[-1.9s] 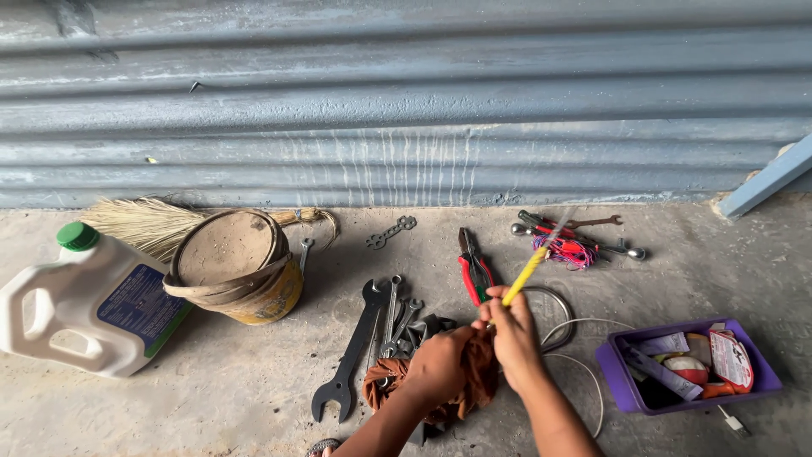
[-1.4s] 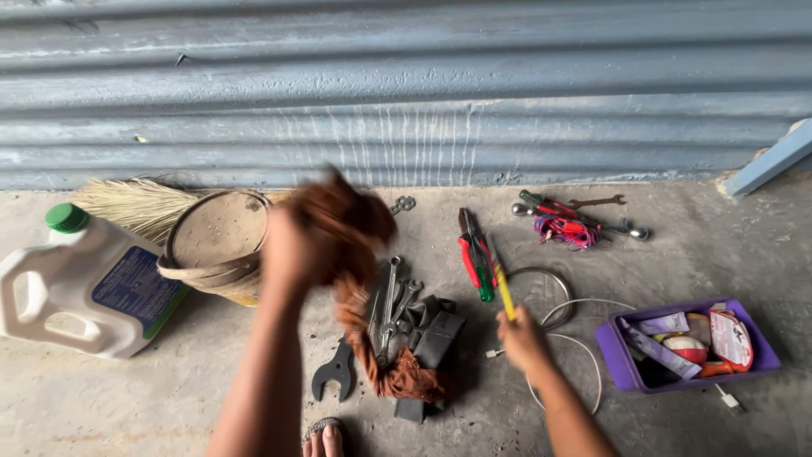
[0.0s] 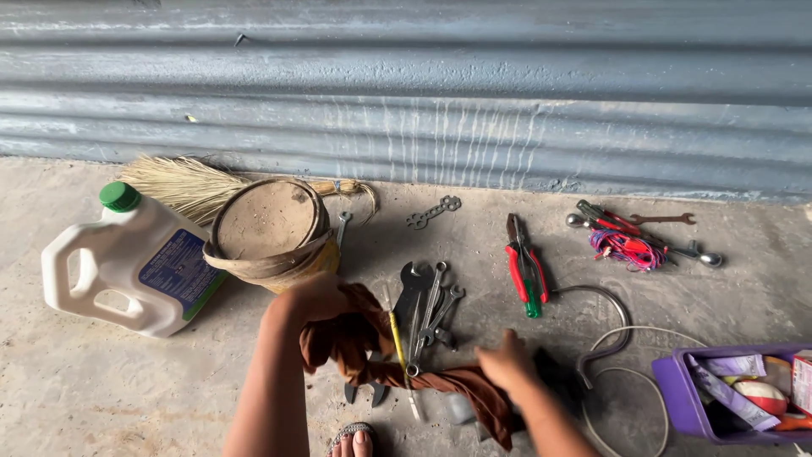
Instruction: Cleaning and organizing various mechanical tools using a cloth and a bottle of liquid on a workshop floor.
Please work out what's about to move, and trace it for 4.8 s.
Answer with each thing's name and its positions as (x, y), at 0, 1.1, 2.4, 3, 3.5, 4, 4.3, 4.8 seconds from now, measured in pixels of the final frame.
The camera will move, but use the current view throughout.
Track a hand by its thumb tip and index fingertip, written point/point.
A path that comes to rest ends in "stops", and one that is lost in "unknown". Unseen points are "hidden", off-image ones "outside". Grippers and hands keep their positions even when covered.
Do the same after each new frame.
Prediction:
brown cloth: (362, 345) (415, 368) (426, 361) (380, 295) (355, 312) (356, 325) (357, 325) (374, 320)
yellow bucket with dusty lid: (273, 235) (273, 235) (273, 235) (273, 235) (276, 234) (196, 320) (156, 322) (156, 322)
black tool pouch: (539, 391) (523, 370) stops
left hand: (356, 311)/(344, 310) (409, 313)/(402, 308) (434, 313)/(421, 305) (363, 295)/(361, 262) (297, 269)/(284, 265) (209, 347)/(177, 347) (267, 324)/(253, 324) (314, 298)/(313, 291)
right hand: (475, 344)/(510, 321) (422, 338)/(425, 325) (442, 329)/(439, 311) (370, 299)/(386, 279) (354, 313)/(370, 297) (357, 324)/(372, 311) (357, 325)/(372, 308) (375, 315)/(387, 305)

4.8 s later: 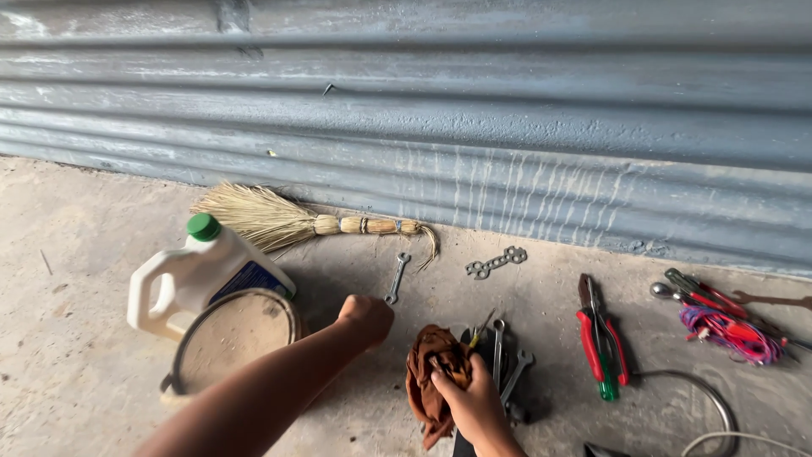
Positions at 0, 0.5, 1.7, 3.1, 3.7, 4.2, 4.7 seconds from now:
brown cloth: (434, 374) (480, 390) outside outside outside outside outside
small silver open-ended wrench: (397, 278) (394, 272) outside outside outside outside outside
left hand: (372, 338)/(372, 331) (387, 298)/(386, 297) (521, 424)/(504, 410) (551, 444)/(505, 439) (550, 451)/(507, 456) (550, 443)/(508, 438) (547, 429)/(511, 420)
right hand: (437, 370)/(448, 359) (494, 387)/(493, 366) outside/(807, 391) outside/(531, 456) outside outside/(537, 452) outside/(536, 441)

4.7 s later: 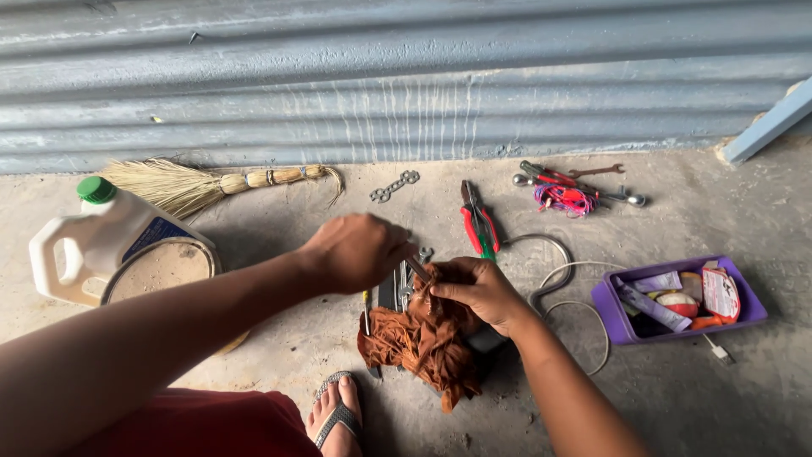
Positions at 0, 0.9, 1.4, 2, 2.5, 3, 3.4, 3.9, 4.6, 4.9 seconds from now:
small silver open-ended wrench: (416, 268) (416, 275) hidden hidden (426, 299) (414, 277) (403, 259) (438, 262) (406, 274) (405, 271)
left hand: (418, 247)/(399, 257) (418, 248)/(390, 267) (424, 274)/(402, 285) (426, 286)/(414, 280) (424, 292)/(408, 289) (416, 290)/(401, 294) (400, 261)/(399, 264) (412, 310)/(427, 289) (401, 279)/(395, 274) (383, 257)/(379, 265)
right hand: (434, 290)/(427, 275) (430, 299)/(427, 283) (421, 302)/(421, 288) (423, 303)/(426, 291) (435, 312)/(433, 297) (417, 321)/(420, 307) (463, 311)/(456, 303) (458, 255)/(425, 270) (408, 297)/(405, 289) (464, 251)/(457, 247)

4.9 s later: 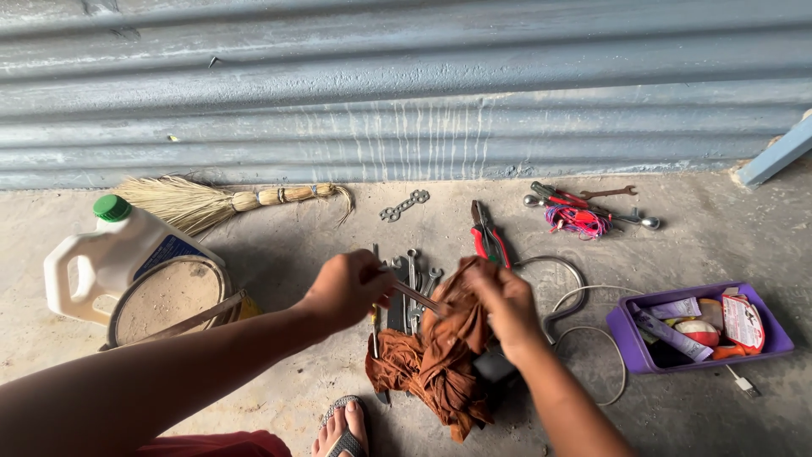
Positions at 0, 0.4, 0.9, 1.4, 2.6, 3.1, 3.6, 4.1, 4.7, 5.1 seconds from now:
brown cloth: (441, 353) (427, 367) (427, 371) (428, 374) (437, 378) (438, 367) (445, 362) (452, 375) (565, 239) (465, 292)
small silver open-ended wrench: (416, 296) hidden hidden hidden hidden (420, 295) (413, 339) (398, 352) (407, 254) (412, 257)
left hand: (394, 281)/(390, 288) (404, 284)/(404, 284) (425, 315)/(428, 310) (417, 311)/(417, 306) (411, 305)/(400, 311) (398, 282)/(394, 285) (400, 355)/(404, 359) (367, 364)/(371, 367) (397, 288)/(402, 287) (410, 293)/(411, 298)
right hand: (475, 276)/(468, 271) (423, 313)/(412, 292) (430, 332)/(420, 311) (436, 333)/(427, 320) (431, 338)/(420, 323) (458, 316)/(441, 292) (456, 324)/(443, 311) (478, 332)/(462, 320) (660, 182)/(606, 158) (480, 264)/(480, 253)

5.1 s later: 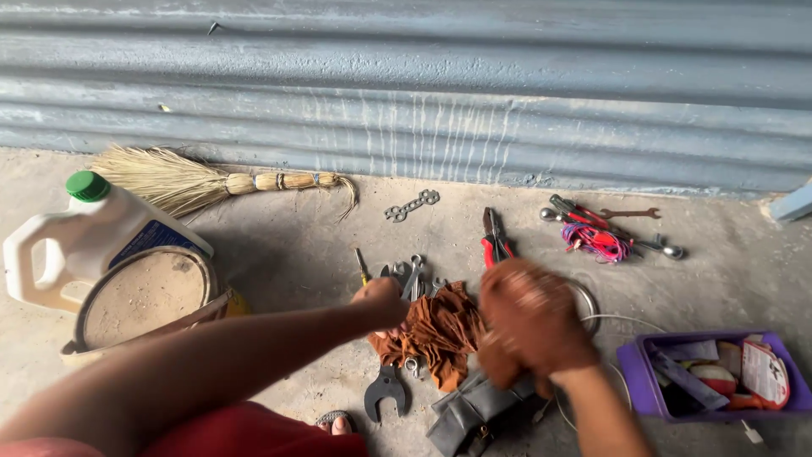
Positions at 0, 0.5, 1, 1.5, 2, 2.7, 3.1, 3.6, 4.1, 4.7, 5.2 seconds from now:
brown cloth: (469, 328) (446, 332) (453, 349) (446, 290) (454, 329) (509, 303) (478, 336) (466, 358) (469, 356) (462, 353) (469, 363)
thin yellow-handled tool: (364, 274) (366, 274) (373, 285) hidden hidden (401, 318) (404, 331) (372, 324) stops
small silver open-ended wrench: (412, 277) (433, 274) (433, 274) (433, 274) (433, 274) (433, 274) (433, 274) (433, 274) (433, 274) (433, 274) (446, 286)
bunch of black and silver wrenches: (396, 343) (396, 343) (396, 343) (396, 343) (396, 343) (396, 343) (396, 343) (401, 309) (407, 311) (407, 309) (438, 311)
left hand: (404, 309)/(404, 314) (375, 299)/(373, 307) (375, 307)/(361, 297) (420, 312)/(427, 307) (436, 357)/(446, 349) (392, 351)/(393, 338) (398, 381)/(401, 347) (437, 329)/(396, 284) (417, 323)/(398, 281) (404, 319)/(404, 284) (425, 322)/(426, 270)
right hand: (489, 298)/(490, 285) (437, 359)/(424, 338) (469, 378)/(465, 374) (486, 293)/(466, 284) (468, 319)/(478, 323) (544, 279)/(524, 274) (494, 310)/(493, 304) (471, 350)/(482, 343) (478, 349)/(488, 341) (474, 345)/(485, 335) (480, 363)/(502, 330)

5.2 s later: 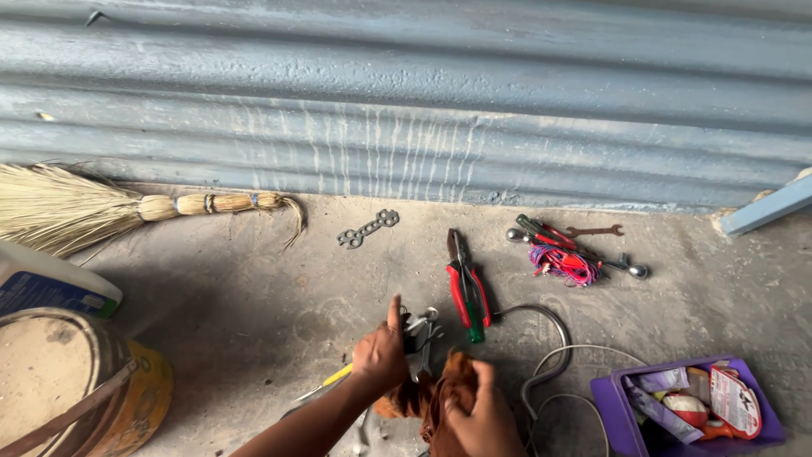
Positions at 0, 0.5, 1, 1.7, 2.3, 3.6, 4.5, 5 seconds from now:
brown cloth: (438, 400) (433, 415) (419, 416) (377, 444) (379, 383) (433, 386) stops
small silver open-ended wrench: (418, 332) (426, 335) (432, 338) (409, 365) hidden (405, 337) (401, 379) (376, 367)
bunch of black and silver wrenches: (403, 349) (408, 360) (392, 359) (310, 366) (296, 369) stops
left hand: (388, 356)/(388, 296) (415, 364)/(395, 342) (397, 362)/(382, 335) (317, 365)/(303, 335) (364, 353)/(348, 318) (392, 370)/(393, 344) (395, 389)/(381, 399) (378, 389)/(368, 391)
right hand: (450, 400)/(472, 360) (438, 409)/(450, 363) (426, 408)/(424, 368) (387, 436)/(386, 404) (379, 369)/(383, 349) (450, 352)/(439, 346) (444, 362)/(441, 357) (441, 360)/(442, 353)

